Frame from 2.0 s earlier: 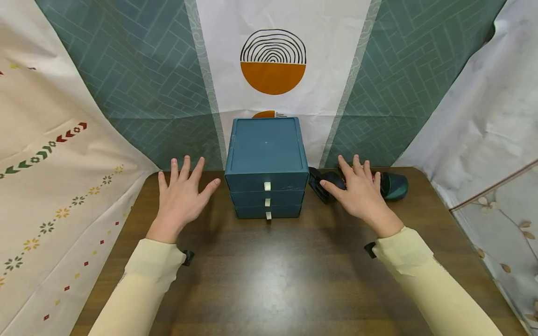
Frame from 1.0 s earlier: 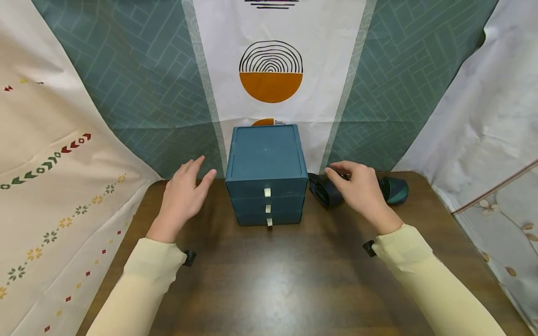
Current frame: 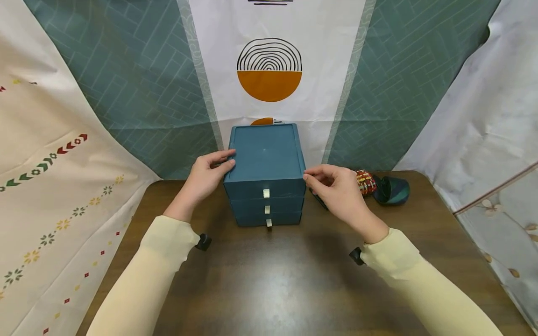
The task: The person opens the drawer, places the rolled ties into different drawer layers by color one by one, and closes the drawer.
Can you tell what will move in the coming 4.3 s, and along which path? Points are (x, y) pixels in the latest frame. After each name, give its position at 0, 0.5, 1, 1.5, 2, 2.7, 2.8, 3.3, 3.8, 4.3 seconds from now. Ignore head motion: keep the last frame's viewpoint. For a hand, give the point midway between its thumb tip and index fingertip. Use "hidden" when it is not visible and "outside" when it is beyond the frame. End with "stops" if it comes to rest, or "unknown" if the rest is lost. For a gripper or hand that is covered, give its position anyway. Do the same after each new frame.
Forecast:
right hand: (301, 176) (279, 191) (264, 196) (263, 194) (262, 195) (261, 195) (261, 195) (261, 197) (261, 200) (261, 202)

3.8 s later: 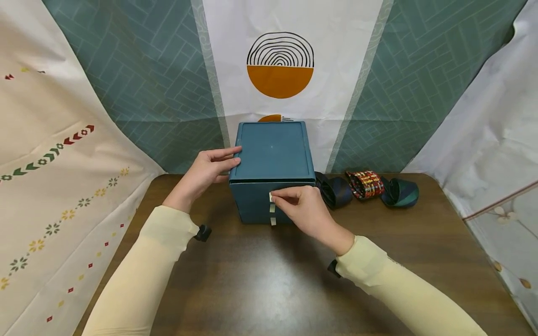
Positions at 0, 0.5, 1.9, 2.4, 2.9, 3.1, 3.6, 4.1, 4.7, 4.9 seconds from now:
teal plastic drawer with white tab: (271, 191) (272, 194) (271, 198) (271, 200) (271, 203) (270, 203) (270, 206) (271, 207) stops
right hand: (268, 198) (268, 201) (267, 215) (267, 219) (267, 224) (266, 226) (266, 231) (267, 235) (268, 241) (267, 243)

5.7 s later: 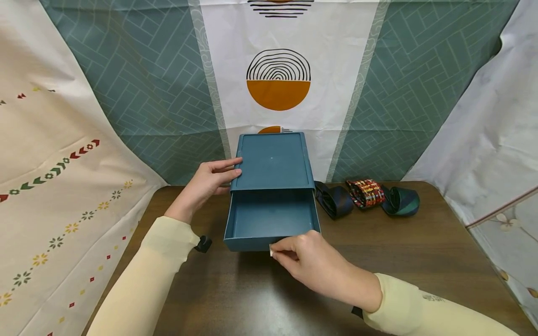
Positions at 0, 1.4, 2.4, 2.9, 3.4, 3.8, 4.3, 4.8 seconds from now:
dark navy rolled tie: (336, 202) (336, 202) (334, 201) (331, 202) (330, 202) (331, 205) (333, 206) (334, 184)
right hand: (268, 255) (341, 179) (336, 193) (331, 194) (330, 195) (328, 196) (329, 198) (334, 175)

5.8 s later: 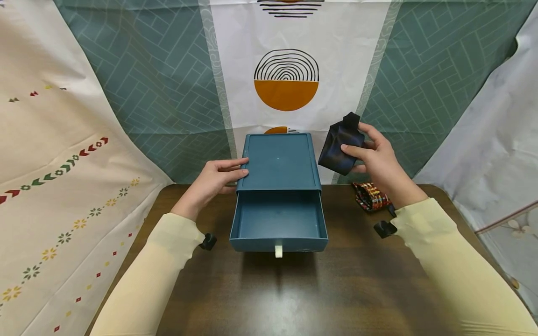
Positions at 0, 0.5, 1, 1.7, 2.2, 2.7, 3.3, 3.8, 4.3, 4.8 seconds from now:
dark navy rolled tie: (340, 148) (305, 164) (278, 203) (275, 212) (274, 213) stops
right hand: (346, 134) (310, 149) (276, 184) (269, 200) (269, 203) (271, 204) (276, 205) (275, 213) stops

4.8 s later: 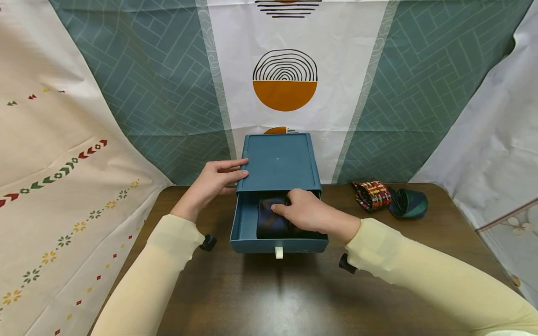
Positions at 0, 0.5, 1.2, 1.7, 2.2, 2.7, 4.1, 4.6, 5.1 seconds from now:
right hand: (275, 213) (277, 213) (282, 204) (278, 229) (281, 250) (276, 257) (274, 254) (274, 251) (274, 248)

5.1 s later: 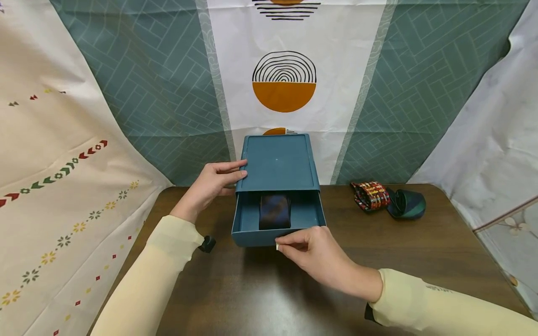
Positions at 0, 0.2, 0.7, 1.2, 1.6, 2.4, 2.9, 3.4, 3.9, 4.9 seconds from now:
teal plastic drawer with white tab: (277, 221) (278, 220) (278, 218) (277, 215) (277, 212) (276, 209) (276, 208) (276, 205) (276, 204) (276, 199)
right hand: (274, 247) (274, 246) (273, 243) (272, 235) (272, 228) (273, 223) (273, 221) (273, 217) (272, 214) (271, 205)

